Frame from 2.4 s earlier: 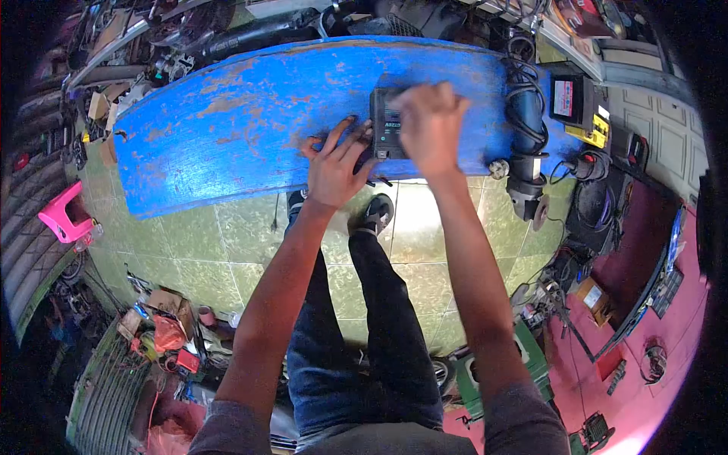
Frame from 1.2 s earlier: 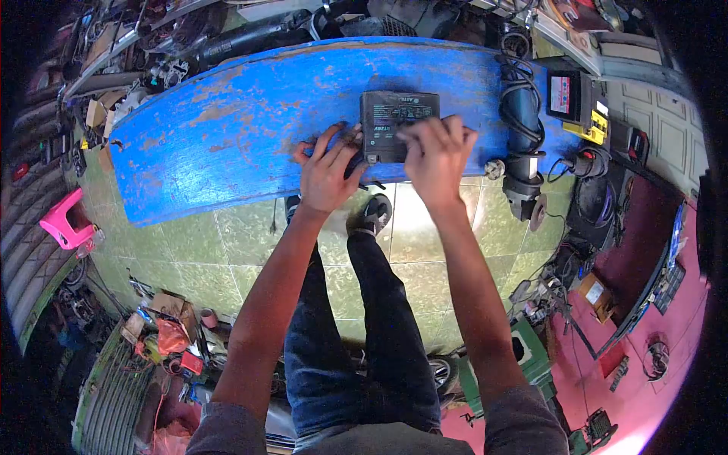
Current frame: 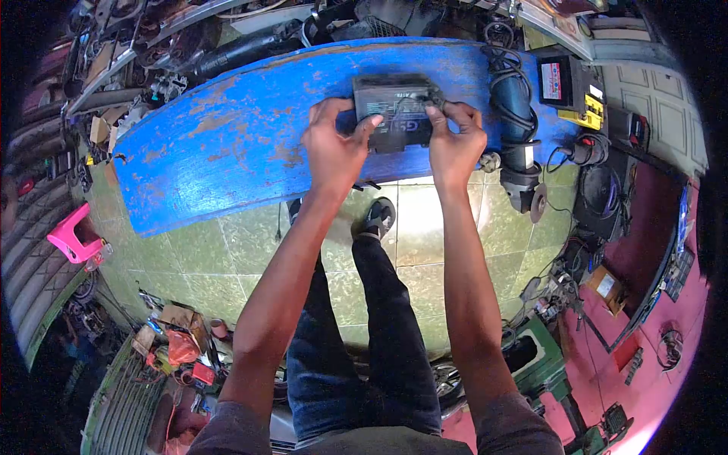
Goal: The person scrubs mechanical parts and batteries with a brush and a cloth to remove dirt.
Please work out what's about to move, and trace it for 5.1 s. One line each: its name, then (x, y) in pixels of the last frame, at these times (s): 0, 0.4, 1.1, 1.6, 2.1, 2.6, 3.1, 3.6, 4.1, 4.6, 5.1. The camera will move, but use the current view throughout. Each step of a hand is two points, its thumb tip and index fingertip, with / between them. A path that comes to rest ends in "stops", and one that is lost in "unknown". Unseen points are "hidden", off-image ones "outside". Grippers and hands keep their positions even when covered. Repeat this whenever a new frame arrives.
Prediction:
black GS battery with red-white label: (394, 113) (400, 128) (386, 133) (394, 126) (394, 132) (402, 134) (400, 135) (399, 135) (403, 151) (395, 150) (398, 123)
small dark scrubbing rag: (433, 102) (441, 157) (366, 139) (361, 147) (410, 121) (440, 137) (407, 148) (441, 123) (448, 154) (423, 190) (401, 143)
left hand: (379, 121)/(354, 110) (371, 156)/(352, 143) (372, 162)/(354, 113) (371, 164)/(356, 119) (367, 163)/(356, 119) (367, 164)/(354, 120) (363, 164)/(352, 118) (367, 164)/(351, 120) (385, 159)/(357, 148) (365, 187)/(351, 164) (358, 161)/(353, 149)
right hand: (427, 113)/(438, 109) (433, 158)/(439, 147) (381, 133)/(376, 132) (386, 140)/(372, 136) (413, 125)/(406, 116) (445, 142)/(440, 135) (414, 156)/(409, 154) (441, 132)/(453, 129) (438, 166)/(448, 161) (424, 197)/(426, 184) (407, 149)/(408, 142)

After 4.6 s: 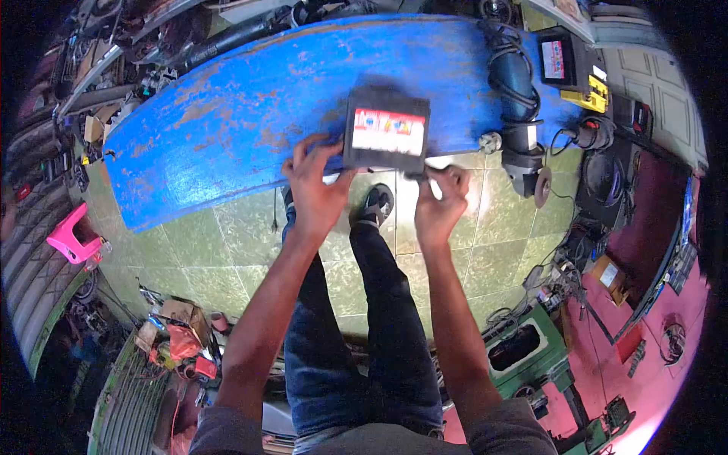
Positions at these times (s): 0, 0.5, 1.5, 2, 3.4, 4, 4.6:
black GS battery with red-white label: (387, 131) (390, 102) (387, 92) (391, 101) stops
small dark scrubbing rag: (419, 173) (395, 124) (363, 123) (409, 108) (363, 126) (442, 102) hidden
left hand: (356, 171)/(339, 146) (348, 144)/(342, 131) (346, 143)/(348, 126) (345, 144)/(347, 127) (345, 143)/(346, 123) (346, 140)/(344, 122) (362, 132)/(364, 58)
right hand: (420, 181)/(421, 167) (399, 129)/(399, 120) (372, 117)/(361, 115) (409, 117)/(403, 107) (383, 120)/(368, 116) (438, 101)/(438, 91) (407, 135)/(415, 61)

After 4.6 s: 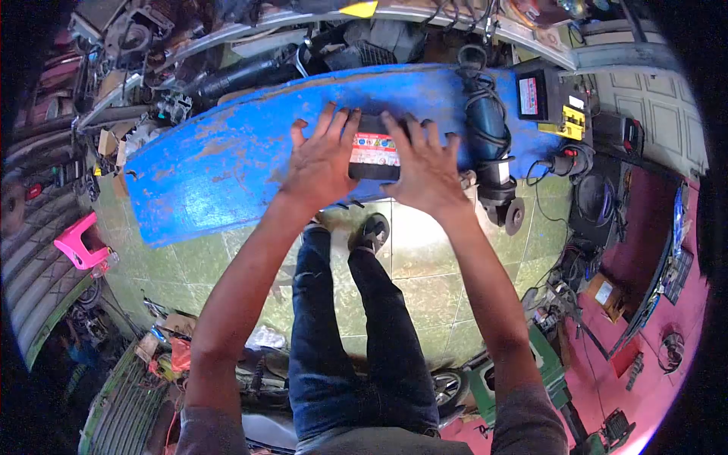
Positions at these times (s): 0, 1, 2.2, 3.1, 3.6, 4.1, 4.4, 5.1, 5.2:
left hand: (353, 176)/(354, 115) (351, 202)/(350, 125) unknown
right hand: (389, 179)/(395, 116) (391, 197)/(382, 121) unknown

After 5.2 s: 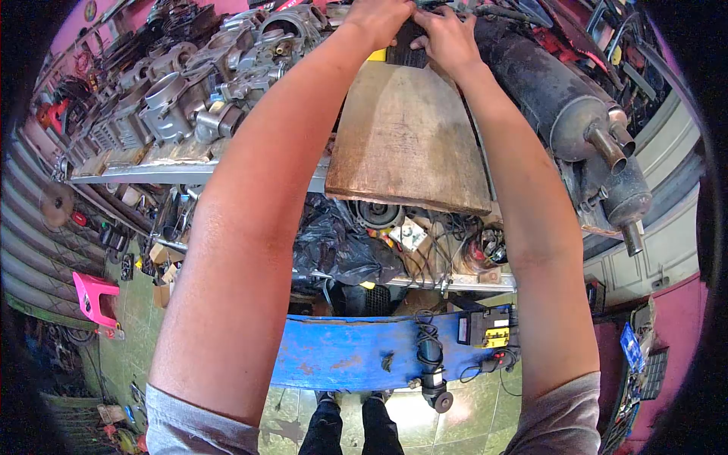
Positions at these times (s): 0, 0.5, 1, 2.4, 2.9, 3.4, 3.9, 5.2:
black GS battery with red-white label: (406, 45) (405, 45) (416, 31) hidden hidden hidden hidden hidden
black Yuasa YTZ6V battery: (470, 328) (470, 328) (470, 328) (479, 326) (472, 328) (375, 343) (349, 352) (348, 347)
small dark scrubbing rag: (388, 362) (388, 362) (388, 362) (388, 362) (388, 362) (388, 362) (388, 362) (331, 356)
left hand: (391, 31)/(407, 9) (390, 31)/(406, 8) (396, 8)/outside (470, 348)/(476, 313) (462, 350)/(470, 312) (386, 362)/(355, 333) (366, 367)/(328, 350) (339, 361)/(331, 341)
right hand: (428, 37)/(418, 13) (420, 38)/(407, 11) (447, 20)/(439, 14) (475, 342)/(482, 310) (474, 350)/(479, 312) (389, 353)/(360, 327) (352, 348)/(336, 341) (338, 361)/(331, 358)

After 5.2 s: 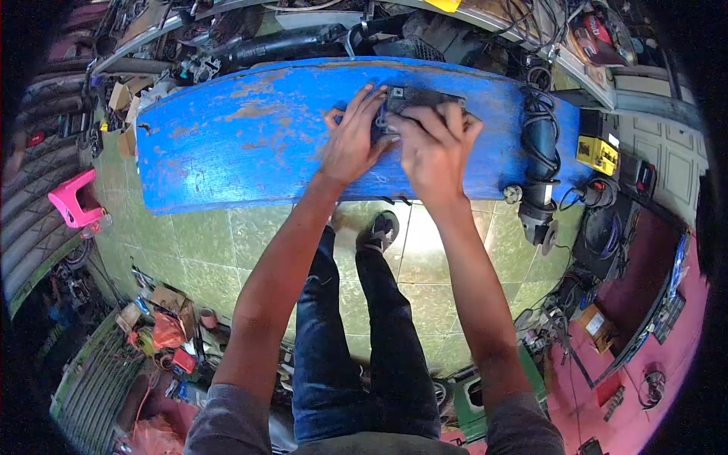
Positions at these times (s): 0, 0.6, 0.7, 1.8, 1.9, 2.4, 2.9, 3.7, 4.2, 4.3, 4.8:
black Yuasa YTZ6V battery: (415, 109) (420, 112) (418, 108) (422, 111) (423, 112) (425, 113) (418, 111) (425, 121) (421, 148) stops
small dark scrubbing rag: (389, 121) (426, 105) (388, 121) (407, 126) (450, 114) (459, 126) (404, 117) (458, 124) (447, 189) (453, 181) (424, 133)
left hand: (396, 138)/(383, 94) (394, 138)/(384, 93) (397, 137)/(383, 94) (395, 140)/(384, 96) (395, 139)/(382, 94) (396, 138)/(381, 95) (396, 140)/(381, 95) (412, 121)/(384, 123) (396, 181)/(381, 166) (396, 180)/(381, 164) (394, 178)/(387, 156)
right hand: (404, 131)/(392, 123) (436, 115)/(427, 107) (422, 125)/(413, 118) (417, 131)/(409, 125) (456, 124)/(453, 115) (452, 130)/(456, 125) (411, 125)/(410, 117) (453, 134)/(462, 133) (447, 188)/(449, 186) (449, 189)/(453, 184) (432, 146)/(424, 132)

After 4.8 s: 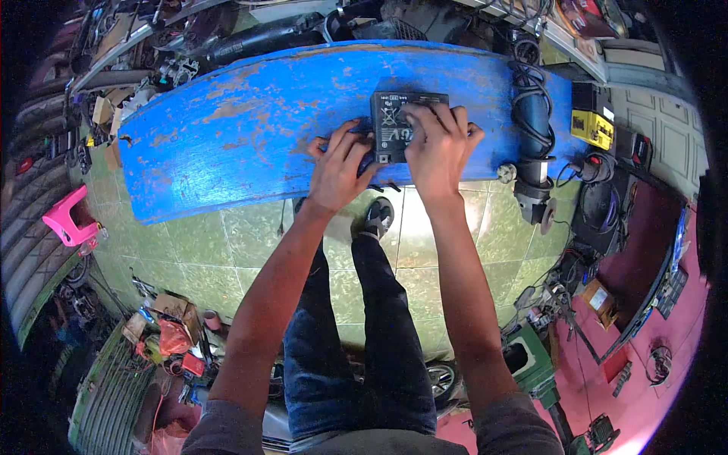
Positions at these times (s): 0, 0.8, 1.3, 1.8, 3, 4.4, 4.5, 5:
small dark scrubbing rag: (407, 116) (424, 104) (424, 146) (421, 127) (395, 130) (433, 111) (396, 126) (427, 155)
right hand: (417, 129)/(407, 115) (421, 106)/(416, 101) (421, 154)/(414, 149) (415, 133)/(409, 130) (406, 131)/(400, 128) (436, 117)/(430, 112) (430, 113)/(423, 109) (432, 160)/(428, 156)

